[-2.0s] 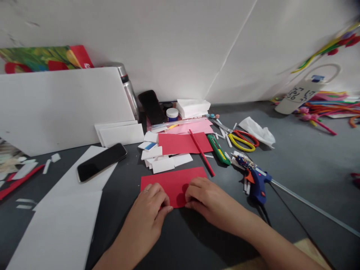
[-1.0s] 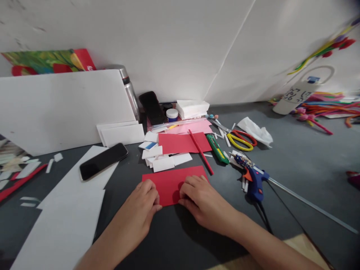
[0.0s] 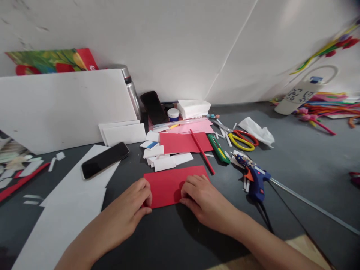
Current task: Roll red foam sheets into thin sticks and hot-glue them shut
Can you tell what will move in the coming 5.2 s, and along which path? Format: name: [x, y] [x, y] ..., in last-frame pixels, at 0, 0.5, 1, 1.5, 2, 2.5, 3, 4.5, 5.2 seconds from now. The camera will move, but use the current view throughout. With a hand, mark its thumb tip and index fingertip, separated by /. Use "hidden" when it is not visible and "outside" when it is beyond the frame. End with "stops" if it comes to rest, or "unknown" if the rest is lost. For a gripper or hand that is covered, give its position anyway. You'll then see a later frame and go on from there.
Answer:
left hand: [148, 206]/[148, 211] [147, 203]/[144, 211] [142, 206]/[142, 209] [141, 206]/[143, 208] [193, 236]/[183, 199] [190, 233]/[183, 198] [187, 229]/[187, 198] [187, 226]/[196, 200] [194, 226]/[201, 199]
right hand: [183, 198]/[185, 201] [184, 198]/[185, 202] [183, 197]/[185, 201] [183, 197]/[185, 201] [184, 198]/[186, 200] [191, 198]/[193, 200] [195, 196]/[197, 199] [206, 196]/[204, 201] [211, 197]/[210, 200]

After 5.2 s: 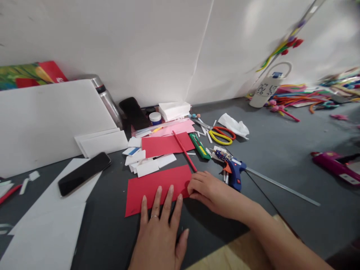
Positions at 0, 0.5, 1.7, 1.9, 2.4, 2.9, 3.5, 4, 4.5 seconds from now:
left hand: [179, 225]/[183, 197] [179, 225]/[184, 196] [186, 223]/[190, 193] [186, 224]/[192, 193] [190, 224]/[192, 194] [193, 223]/[192, 193] [147, 205]/[150, 211] [152, 199]/[152, 209] [155, 206]/[160, 202]
right hand: [192, 193]/[191, 197] [193, 191]/[192, 196] [200, 186]/[199, 191] [199, 186]/[199, 191] [202, 183]/[202, 189] [202, 204]/[192, 195] [197, 199]/[192, 197] [181, 195]/[179, 199] [176, 200]/[176, 203]

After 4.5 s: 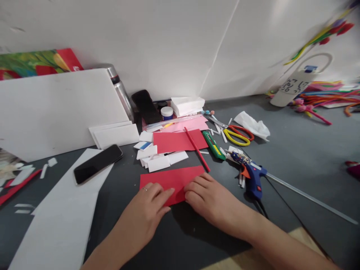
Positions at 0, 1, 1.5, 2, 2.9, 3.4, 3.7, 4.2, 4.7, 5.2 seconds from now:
left hand: [167, 203]/[172, 200] [155, 187]/[159, 193] [151, 197]/[163, 187] [180, 211]/[179, 192] [173, 215]/[183, 191] [172, 216]/[184, 193] [173, 216]/[184, 192] [173, 216]/[184, 192] [173, 215]/[183, 192] [181, 214]/[185, 190]
right hand: [189, 200]/[188, 203] [190, 188]/[187, 189] [192, 190]/[182, 187] [193, 190]/[182, 187] [195, 202]/[185, 186] [175, 233]/[181, 191] [183, 243]/[185, 192] [185, 230]/[190, 185] [201, 212]/[207, 177] [181, 237]/[182, 189]

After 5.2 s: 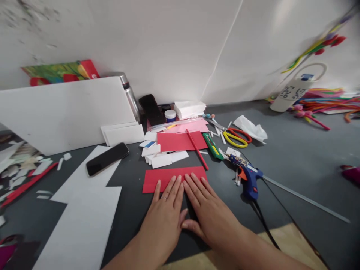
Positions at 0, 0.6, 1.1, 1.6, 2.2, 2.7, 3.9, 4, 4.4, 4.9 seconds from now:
white rectangular sheet: [83, 227] [83, 227] [84, 233] [77, 200] [68, 194] stops
left hand: [180, 207]/[184, 186] [152, 210]/[152, 187] [124, 186]/[120, 191] [127, 157]/[124, 152] [167, 187]/[170, 192] [166, 187]/[167, 193] [160, 186]/[157, 192] [157, 186]/[155, 193] [154, 186]/[153, 193] [150, 183]/[150, 192]
right hand: [179, 226]/[182, 184] [178, 218]/[182, 184] [186, 197]/[180, 183] [189, 194]/[181, 182] [184, 186]/[183, 189] [182, 188]/[180, 188] [180, 186]/[181, 189] stops

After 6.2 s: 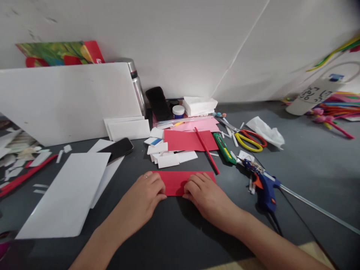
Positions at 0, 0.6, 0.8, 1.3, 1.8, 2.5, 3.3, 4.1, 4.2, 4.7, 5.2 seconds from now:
left hand: [163, 191]/[161, 199] [173, 191]/[171, 198] [175, 191]/[174, 198] [177, 190]/[176, 197] [174, 191]/[174, 198] [185, 192]/[185, 198] [194, 192]/[192, 198] [194, 190]/[192, 197] [194, 191]/[192, 198] [189, 191]/[191, 199] [175, 190]/[175, 200]
right hand: [185, 193]/[187, 194] [186, 192]/[187, 195] [185, 193]/[187, 195] [191, 195]/[192, 195] [195, 195]/[194, 197] [202, 194]/[200, 196] [216, 196]/[210, 198] [226, 196]/[215, 198] [228, 196]/[216, 198] [207, 195]/[200, 199] [207, 194]/[203, 198]

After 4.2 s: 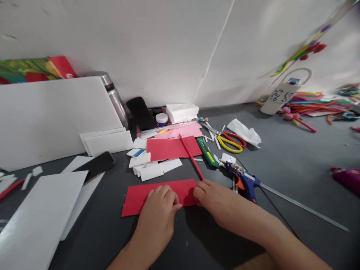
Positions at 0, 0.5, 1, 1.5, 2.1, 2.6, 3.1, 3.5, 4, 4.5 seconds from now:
red foam sheet: [161, 197] [161, 196] [167, 195] stops
left hand: [178, 201]/[177, 209] [173, 202]/[176, 210] [158, 203]/[159, 214] [162, 202]/[159, 211] [161, 203]/[160, 211] [159, 202]/[159, 212] [146, 205]/[144, 214] [142, 205]/[139, 214] [136, 206]/[133, 216] [136, 204]/[131, 214]
right hand: [212, 202]/[200, 206] [191, 204]/[185, 209] [192, 203]/[188, 207] [184, 201]/[184, 204] [174, 204]/[178, 204] [173, 209]/[171, 209] [170, 203]/[172, 206] [169, 203]/[171, 205] stops

